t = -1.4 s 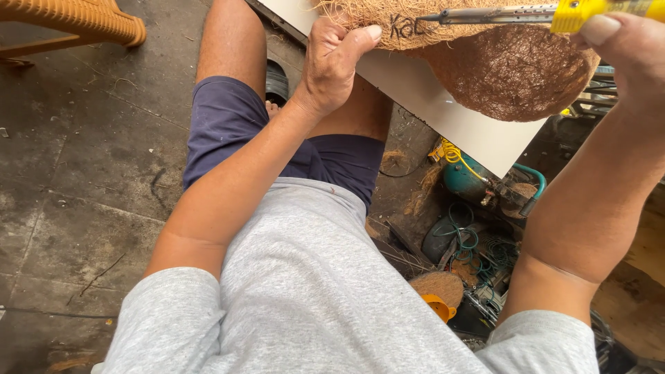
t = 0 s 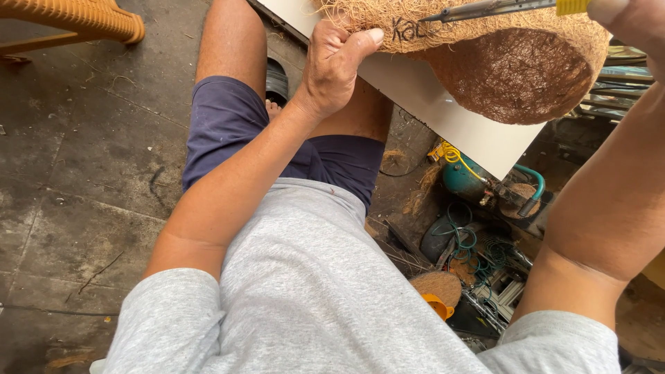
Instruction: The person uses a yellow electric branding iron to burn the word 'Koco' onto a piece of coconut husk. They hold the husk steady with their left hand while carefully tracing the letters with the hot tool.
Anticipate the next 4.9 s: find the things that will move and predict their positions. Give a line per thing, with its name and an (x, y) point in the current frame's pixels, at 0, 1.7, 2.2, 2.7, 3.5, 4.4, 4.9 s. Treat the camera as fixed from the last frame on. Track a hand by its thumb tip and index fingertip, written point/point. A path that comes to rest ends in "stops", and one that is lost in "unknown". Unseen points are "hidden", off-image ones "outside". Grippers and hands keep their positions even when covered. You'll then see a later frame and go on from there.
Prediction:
yellow electric branding iron: hidden hidden (569, 23) (570, 27) (552, 56) (576, 103) (545, 153)
brown coconut fiber hat: (478, 42) (483, 42) (480, 42) (480, 41) (483, 37) (482, 30) (489, 30)
left hand: (381, 36)/(336, 57) (382, 33)/(339, 57) (383, 33)/(334, 57) (383, 31)/(334, 54) (382, 30)/(335, 56) (380, 28)/(335, 50) (383, 25)/(345, 43)

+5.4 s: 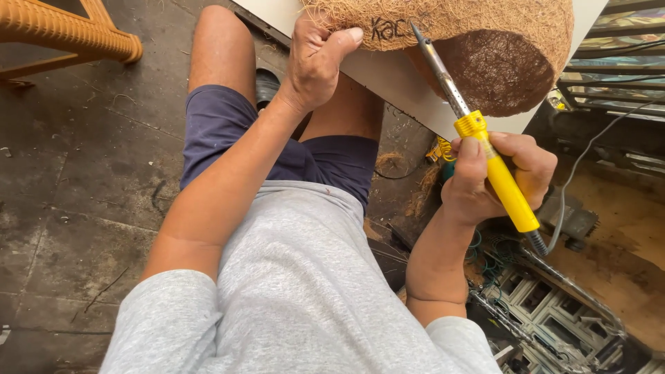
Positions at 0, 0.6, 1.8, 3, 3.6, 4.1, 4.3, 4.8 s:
left hand: (350, 41)/(357, 50) (358, 32)/(324, 54) (359, 31)/(335, 53) (360, 29)/(351, 49) (360, 31)/(337, 51) stops
right hand: (480, 141)/(499, 146) (477, 136)/(493, 143) (479, 132)/(494, 139) (465, 135)/(489, 140) stops

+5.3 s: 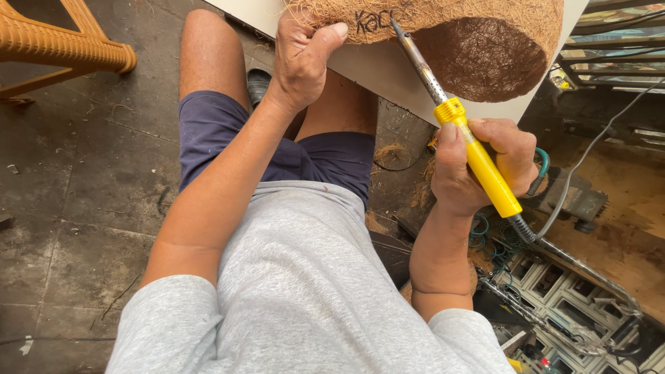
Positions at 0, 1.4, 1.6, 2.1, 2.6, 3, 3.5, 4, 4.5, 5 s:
yellow electric branding iron: (450, 111) (452, 114) (454, 115) (548, 129) (487, 107) (474, 100) (471, 99) stops
left hand: (342, 27)/(322, 49) (344, 27)/(330, 48) (342, 26)/(332, 47) (341, 18)/(299, 37) (332, 10)/(292, 18) (331, 12)/(293, 16) (333, 13)/(289, 16) (333, 12)/(292, 18) (332, 16)/(328, 34) (333, 13)/(287, 21)
right hand: (452, 123)/(478, 129) (456, 124)/(480, 130) (458, 125)/(482, 131) (569, 143)/(588, 136) (503, 114)/(528, 115) (486, 109)/(516, 107) (483, 106)/(512, 105) (477, 109)/(508, 104) (477, 104)/(505, 103) (476, 102)/(507, 99)

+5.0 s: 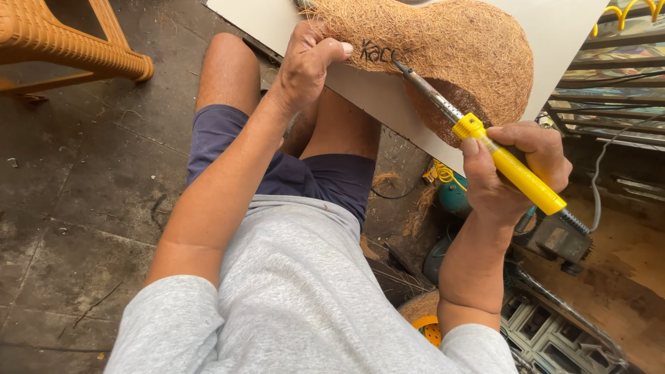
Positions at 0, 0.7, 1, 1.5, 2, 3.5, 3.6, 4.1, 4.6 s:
yellow electric branding iron: (469, 128) (467, 128) (467, 128) (471, 127) (474, 126) (559, 147) (550, 138) (529, 119) (524, 120)
brown coconut fiber hat: (447, 59) (446, 60) (446, 60) (448, 61) (447, 60) (454, 72) (455, 75) (451, 75) (449, 78)
left hand: (349, 48)/(308, 50) (350, 48)/(310, 52) (348, 48)/(325, 71) (351, 48)/(311, 50) (349, 49)/(308, 50) outside outside outside outside/(421, 1)
right hand: (473, 135)/(500, 135) (473, 135)/(497, 135) (473, 136)/(499, 135) (476, 136)/(502, 133) (480, 134)/(505, 132) (570, 161)/(591, 152) (556, 147)/(583, 148) (539, 130)/(565, 128) (532, 130)/(556, 126)

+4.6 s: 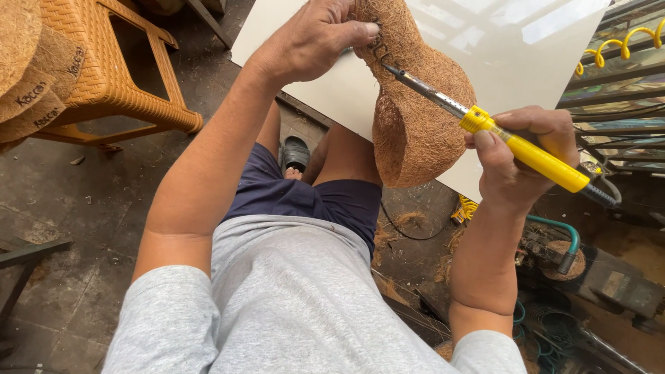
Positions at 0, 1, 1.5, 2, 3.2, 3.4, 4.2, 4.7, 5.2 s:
yellow electric branding iron: (477, 121) (471, 119) (470, 118) (480, 119) (512, 123) (502, 116) (496, 113) (493, 114) (488, 118)
brown coconut fiber hat: (412, 95) (408, 90) (409, 91) (406, 91) (386, 105) stops
left hand: (373, 32)/(380, 38) (368, 31)/(357, 46) (366, 32)/(351, 44) (364, 32)/(344, 42) (374, 26)/(360, 34) (374, 25)/(363, 38) (375, 28)/(359, 36) (376, 29)/(363, 39) (374, 31)/(358, 42)
right hand: (484, 128)/(508, 124) (477, 124)/(502, 121) (476, 123)/(501, 119) (486, 124)/(510, 119) (521, 129)/(546, 124) (511, 121)/(538, 115) (499, 118)/(533, 111) (500, 119)/(528, 113) (495, 127)/(523, 119)

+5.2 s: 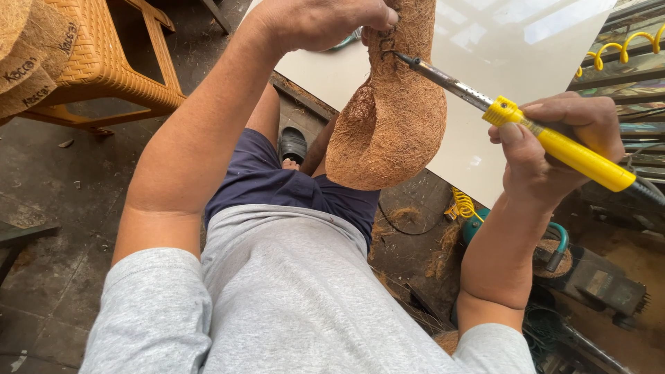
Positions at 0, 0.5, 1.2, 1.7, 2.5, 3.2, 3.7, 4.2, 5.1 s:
yellow electric branding iron: (503, 113) (481, 124) (451, 131) (450, 127) (450, 115) (577, 121) (582, 138) (564, 130) (502, 134)
brown coconut fiber hat: (396, 95) (396, 94) (387, 91) (387, 85) (367, 73) (396, 24) (412, 33) (410, 47) (410, 52)
left hand: (388, 19)/(370, 30) (379, 17)/(367, 33) (363, 14)/(370, 19) (359, 11)/(355, 26) (342, 7)/(318, 22) outside (356, 38)/(366, 29) (313, 59)/(339, 46) (327, 66)/(331, 57)
right hand: (510, 122)/(538, 115) (486, 131)/(515, 129) (455, 139)/(478, 138) (455, 135)/(477, 134) (459, 123)/(478, 121) (604, 155)/(563, 139) (599, 160)/(567, 149) (578, 151)/(550, 146) (513, 142)/(533, 136)

